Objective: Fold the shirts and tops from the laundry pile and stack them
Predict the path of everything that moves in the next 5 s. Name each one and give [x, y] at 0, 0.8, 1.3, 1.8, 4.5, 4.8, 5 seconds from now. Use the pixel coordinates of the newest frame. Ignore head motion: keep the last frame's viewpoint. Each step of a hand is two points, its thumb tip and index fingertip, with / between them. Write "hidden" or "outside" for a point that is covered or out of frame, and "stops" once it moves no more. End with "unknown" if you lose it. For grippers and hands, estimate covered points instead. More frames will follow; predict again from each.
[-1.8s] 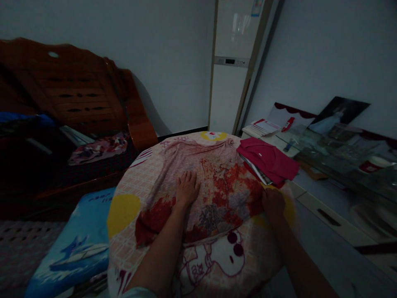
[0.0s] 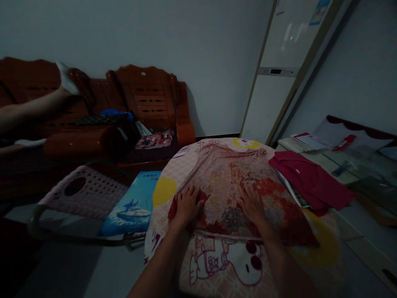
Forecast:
pink and red floral top: [233, 185] [235, 187] [235, 186] [234, 185] [239, 185] [244, 188] [246, 188]
left hand: [202, 198]/[200, 188] [202, 158]/[203, 156] [197, 158]/[195, 153] [192, 169]/[189, 168] unknown
right hand: [239, 198]/[239, 187] [238, 198]/[238, 187] [238, 198]/[238, 188] [238, 198]/[238, 188] [217, 199]/[218, 209] [226, 207]/[231, 217] [229, 216]/[233, 221]

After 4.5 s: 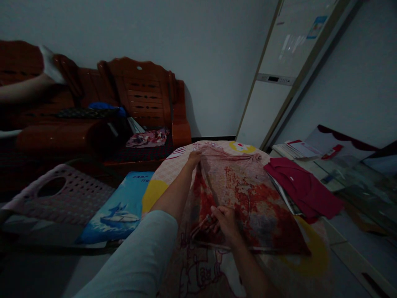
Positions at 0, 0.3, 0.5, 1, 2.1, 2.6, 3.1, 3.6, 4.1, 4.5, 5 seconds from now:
pink and red floral top: [234, 192] [240, 194] [241, 194] [243, 196] [243, 194] [243, 193] [234, 192] stops
right hand: [211, 207]/[213, 217] [221, 215]/[225, 226] [223, 224]/[227, 229] [232, 235]/[233, 238] [280, 216]/[276, 214] [297, 223]/[297, 228] [246, 214]/[242, 213] [240, 226]/[235, 226] [263, 224]/[259, 220] [258, 234]/[250, 227] unknown

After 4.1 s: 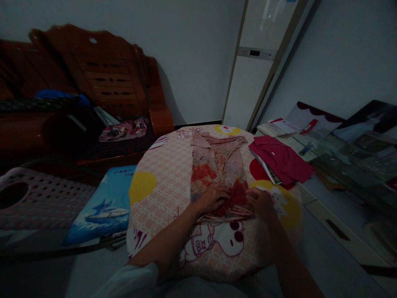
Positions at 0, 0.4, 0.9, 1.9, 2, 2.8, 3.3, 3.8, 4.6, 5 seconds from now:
left hand: [225, 201]/[232, 202] [226, 194]/[227, 195] [232, 202]/[229, 206] [230, 204]/[231, 202] [230, 204]/[231, 202] [228, 203]/[231, 202] [228, 208]/[233, 200] [213, 224]/[220, 216] [204, 216]/[208, 216] [197, 219]/[209, 210]
right hand: [248, 197]/[245, 194] [245, 206]/[238, 202] unknown

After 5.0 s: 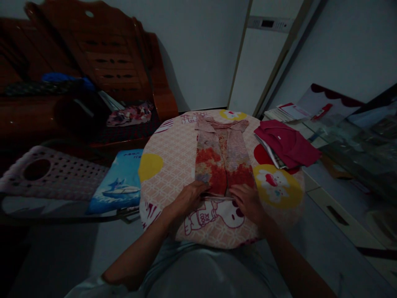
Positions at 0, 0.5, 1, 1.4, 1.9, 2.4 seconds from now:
left hand: [201, 196]/[212, 189] [202, 194]/[209, 187] [219, 194]/[222, 196] [236, 190]/[237, 192] [243, 188]/[244, 189] [227, 208]/[236, 198]
right hand: [235, 196]/[228, 191] [223, 193]/[216, 193] [251, 189]/[242, 186] [249, 192]/[242, 187] [258, 191]/[251, 185] [257, 203]/[246, 193]

